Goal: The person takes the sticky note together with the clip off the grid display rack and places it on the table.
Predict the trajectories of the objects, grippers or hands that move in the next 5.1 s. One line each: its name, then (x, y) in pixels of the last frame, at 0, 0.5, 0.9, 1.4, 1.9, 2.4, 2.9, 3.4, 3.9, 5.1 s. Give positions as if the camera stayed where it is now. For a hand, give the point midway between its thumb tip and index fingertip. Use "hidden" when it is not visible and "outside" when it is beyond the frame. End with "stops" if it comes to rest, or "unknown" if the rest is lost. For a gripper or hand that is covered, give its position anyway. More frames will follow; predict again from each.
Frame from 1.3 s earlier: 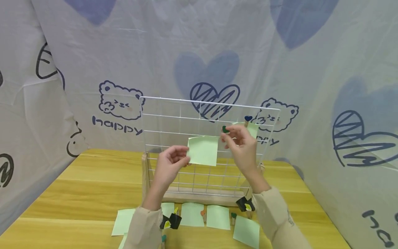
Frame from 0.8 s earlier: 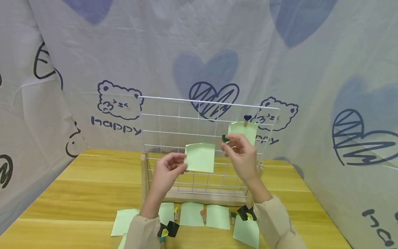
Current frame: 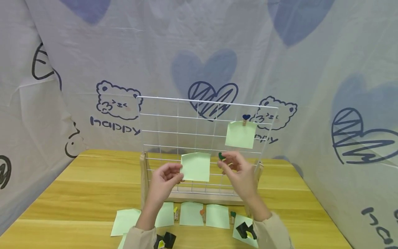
light green sticky note: (196, 167) (194, 174) (194, 180) (193, 187) (192, 194) (192, 206) (187, 221) (183, 236) stops
dark green heart clip: (221, 158) (218, 167) (217, 176) (218, 187) (219, 197) (216, 214) (210, 226) (205, 234) (203, 239) (203, 241)
left hand: (183, 169) (181, 176) (180, 181) (181, 187) (180, 194) (180, 204) (176, 217) (173, 230) (171, 235) (171, 233)
right hand: (217, 158) (215, 168) (214, 176) (213, 186) (214, 194) (212, 209) (207, 219) (203, 228) (201, 231) (201, 227)

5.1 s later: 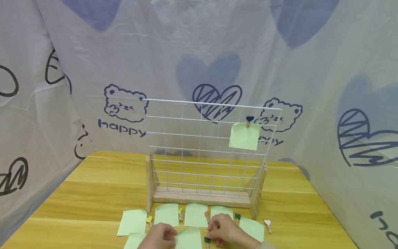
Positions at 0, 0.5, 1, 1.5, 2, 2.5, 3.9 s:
left hand: (175, 234) (182, 225) (192, 218) (198, 201) (203, 192) (208, 183) (221, 165)
right hand: (206, 228) (208, 222) (215, 205) (227, 188) (234, 177) (240, 168) (262, 138)

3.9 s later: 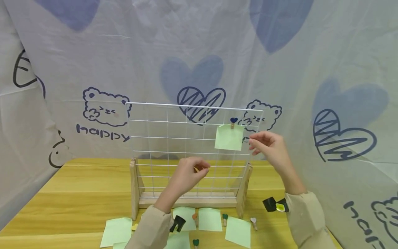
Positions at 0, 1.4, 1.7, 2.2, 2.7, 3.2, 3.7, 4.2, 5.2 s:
left hand: (208, 167) (212, 145) (213, 143) (215, 142) (216, 142) (217, 142) (217, 142) (217, 143) (215, 147)
right hand: (246, 138) (238, 121) (236, 121) (230, 121) (229, 121) (229, 119) (228, 120) (230, 119) (233, 116)

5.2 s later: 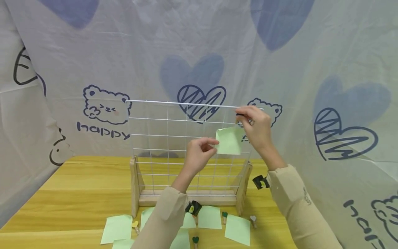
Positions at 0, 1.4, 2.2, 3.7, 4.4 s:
light green sticky note: (229, 141) (224, 156) (219, 167) (213, 191) (213, 200)
dark blue heart clip: (239, 116) (245, 138) (246, 151) (244, 178) (241, 192)
left hand: (215, 146) (210, 161) (206, 170) (202, 192) (202, 200)
right hand: (233, 114) (240, 137) (241, 150) (239, 176) (235, 189)

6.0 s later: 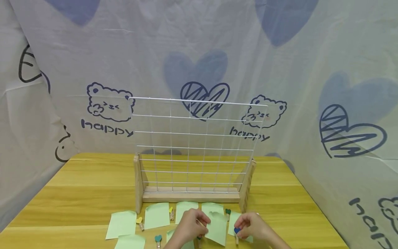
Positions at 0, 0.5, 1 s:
light green sticky note: (216, 228) (218, 234) (220, 237)
left hand: (207, 223) (210, 229) (210, 233)

